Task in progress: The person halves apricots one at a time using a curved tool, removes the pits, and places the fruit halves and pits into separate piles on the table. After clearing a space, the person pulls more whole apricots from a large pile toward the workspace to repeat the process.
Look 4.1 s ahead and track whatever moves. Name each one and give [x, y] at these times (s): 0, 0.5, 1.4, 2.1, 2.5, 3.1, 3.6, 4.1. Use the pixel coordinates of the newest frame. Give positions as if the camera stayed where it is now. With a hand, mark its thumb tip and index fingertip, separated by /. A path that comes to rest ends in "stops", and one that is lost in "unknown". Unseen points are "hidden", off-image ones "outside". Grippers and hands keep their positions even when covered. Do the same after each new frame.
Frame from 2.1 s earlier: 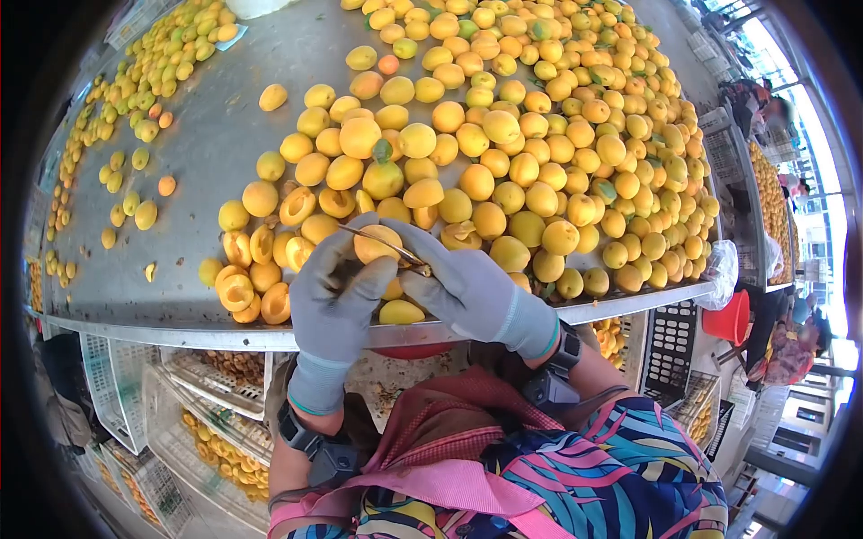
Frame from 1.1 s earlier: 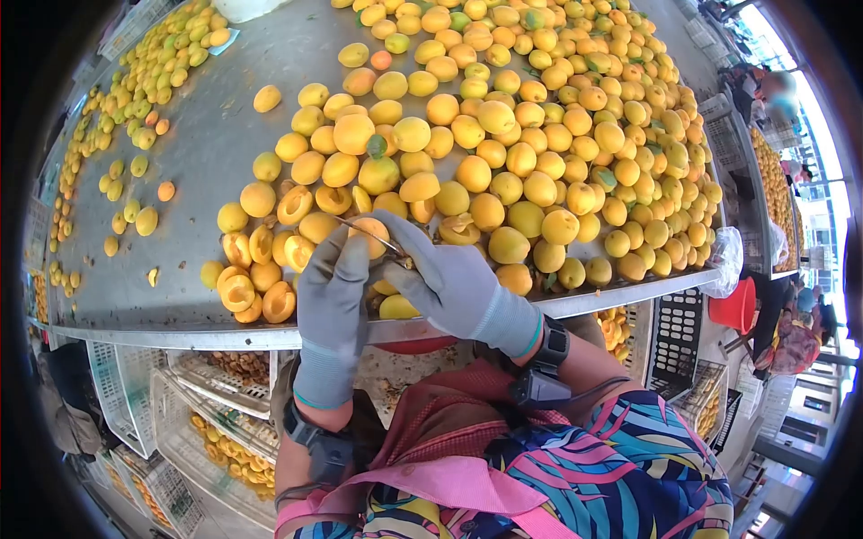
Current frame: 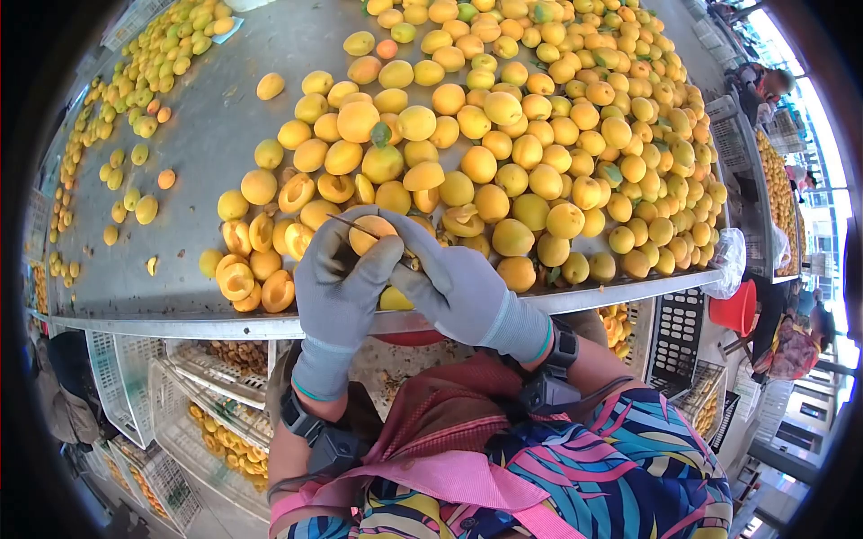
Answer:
curved knife with red handle: [394, 249] [428, 214] [535, 173] [439, 212] [427, 141] [502, 138] [494, 144] [481, 152]
orange apricot: [372, 236] [371, 250] [408, 261] hidden hidden [422, 259] [435, 248] [435, 248]
small yellow-green apricot: [212, 263] [212, 263] [212, 263] [212, 263] [212, 263] [212, 263] [205, 257] [197, 251]
left hand: [390, 244]/[375, 214] [371, 251]/[383, 216] [427, 273]/[421, 230] [435, 281]/[431, 260] [447, 281]/[445, 263] [442, 273]/[424, 240] [216, 249]/[203, 240] [178, 243]/[185, 231]
right hand: [395, 284]/[394, 208] [431, 235]/[415, 215] [487, 170]/[475, 161] [402, 234]/[393, 218] [393, 169]/[383, 204] [500, 122]/[471, 154] [463, 143]/[452, 168] [450, 155]/[439, 165]

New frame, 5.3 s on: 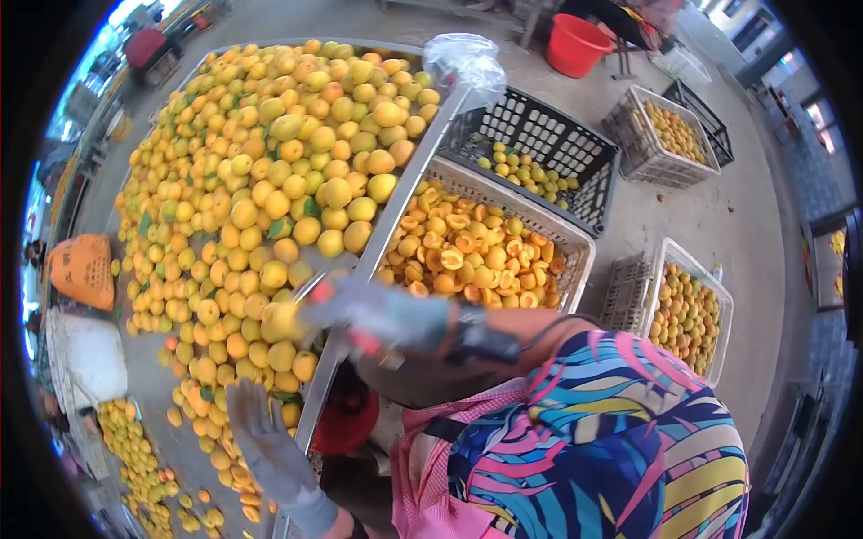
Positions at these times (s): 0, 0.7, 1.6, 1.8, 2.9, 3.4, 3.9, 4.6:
curved knife with red handle: [324, 292] [233, 272] [211, 411] [208, 408] [210, 408] [341, 292] [507, 202] [199, 364]
round yellow apricot: hidden [224, 479] [227, 454] [227, 430] [228, 422] [320, 296] hidden hidden
left hand: [229, 433]/[228, 390] [229, 488]/[221, 483] [235, 450]/[204, 452] [243, 426]/[205, 425] [243, 431]/[203, 427] [234, 424]/[222, 414] [243, 427]/[230, 424] [208, 445]/[193, 449]
right hand: [346, 346]/[306, 320] [224, 276]/[217, 266] [208, 426]/[216, 423] [210, 429]/[215, 425] [208, 413]/[215, 419] [324, 278]/[321, 302] [513, 164]/[502, 172] [194, 365]/[193, 367]

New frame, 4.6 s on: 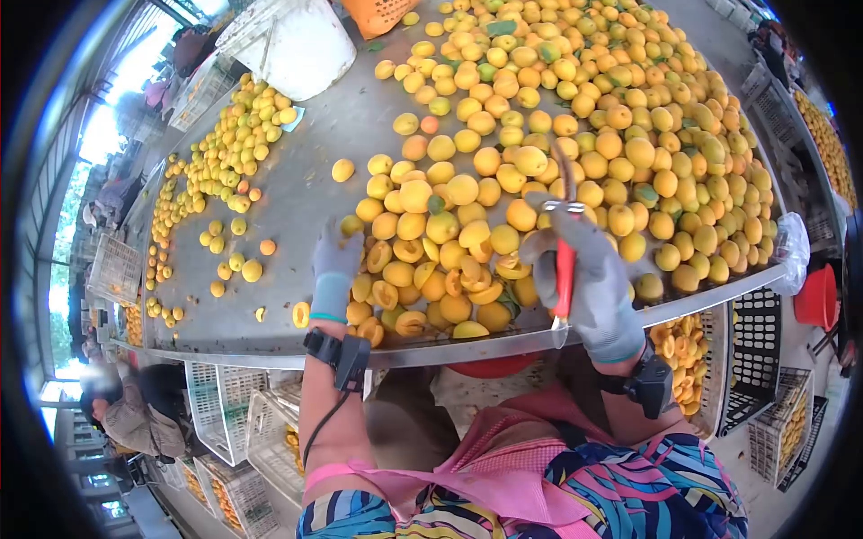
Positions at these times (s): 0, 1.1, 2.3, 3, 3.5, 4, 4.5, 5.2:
curved knife with red handle: [568, 216] [464, 292] [461, 296] [463, 298] [468, 294] [461, 293] [461, 298] [464, 303]
greenish-yellow apricot: [351, 226] [429, 287] [438, 287] [442, 286] [446, 283] [445, 283] [441, 284] [437, 303]
left hand: [354, 231]/[329, 214] [426, 305]/[438, 257] [445, 299]/[441, 265] [443, 294]/[450, 272] [443, 291]/[446, 268] [444, 293]/[441, 268] [452, 294]/[431, 267] [444, 320]/[430, 290]
right hand: [571, 214]/[541, 203] [462, 312]/[456, 262] [464, 321]/[456, 259] [464, 317]/[462, 255] [464, 315]/[464, 258] [462, 315]/[461, 255] [466, 317]/[458, 257] [464, 324]/[450, 272]

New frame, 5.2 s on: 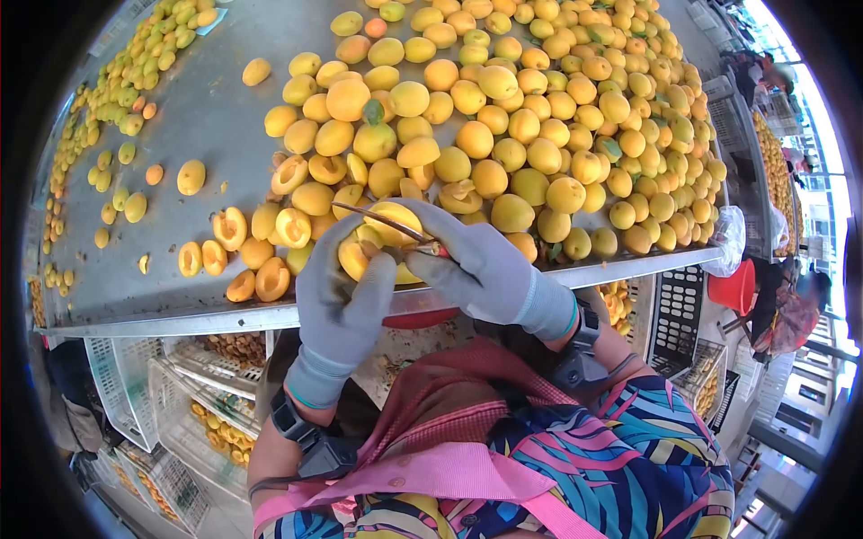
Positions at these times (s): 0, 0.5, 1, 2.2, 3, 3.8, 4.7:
curved knife with red handle: [421, 240] [441, 188] [532, 158] [509, 207] [499, 166] [404, 176] [509, 119]
greenish-yellow apricot: [375, 239] [344, 225] [386, 248] [389, 249] [391, 255] [410, 275] [407, 254]
left hand: [389, 263]/[367, 220] [358, 232]/[344, 184] [409, 257]/[399, 221] [415, 250]/[401, 227] [423, 260]/[406, 236] [457, 289]/[450, 269] [430, 278]/[424, 234]
right hand: [420, 270]/[401, 195] [434, 206]/[434, 162] [485, 135]/[468, 110] [446, 185]/[437, 144] [451, 161]/[423, 148] [374, 205]/[361, 231] [510, 101]/[476, 130]

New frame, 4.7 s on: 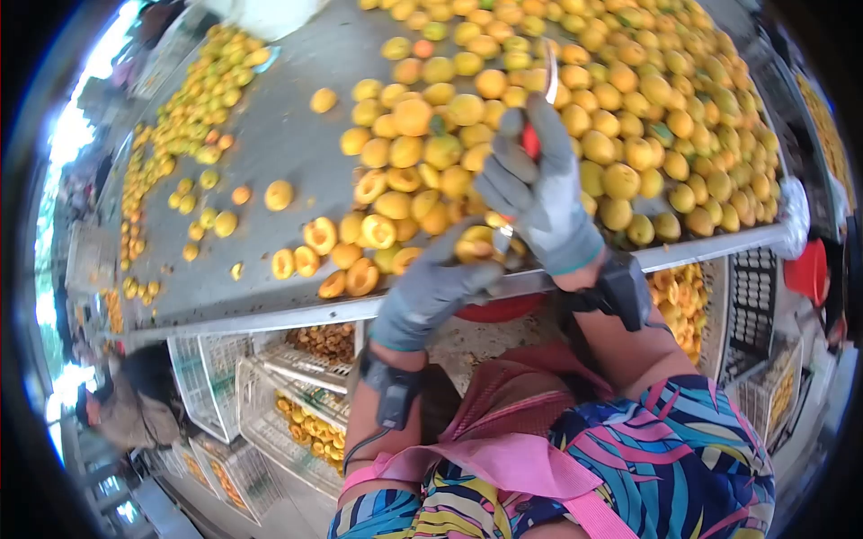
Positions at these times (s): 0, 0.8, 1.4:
curved knife with red handle: [541, 119] [558, 124] [530, 146]
greenish-yellow apricot: [476, 245] [456, 244] hidden
left hand: [496, 265]/[491, 228] [485, 246]/[461, 220] [285, 196]/[263, 183]
right hand: [540, 103]/[514, 133] [549, 114]/[525, 134] [521, 147]/[502, 177]

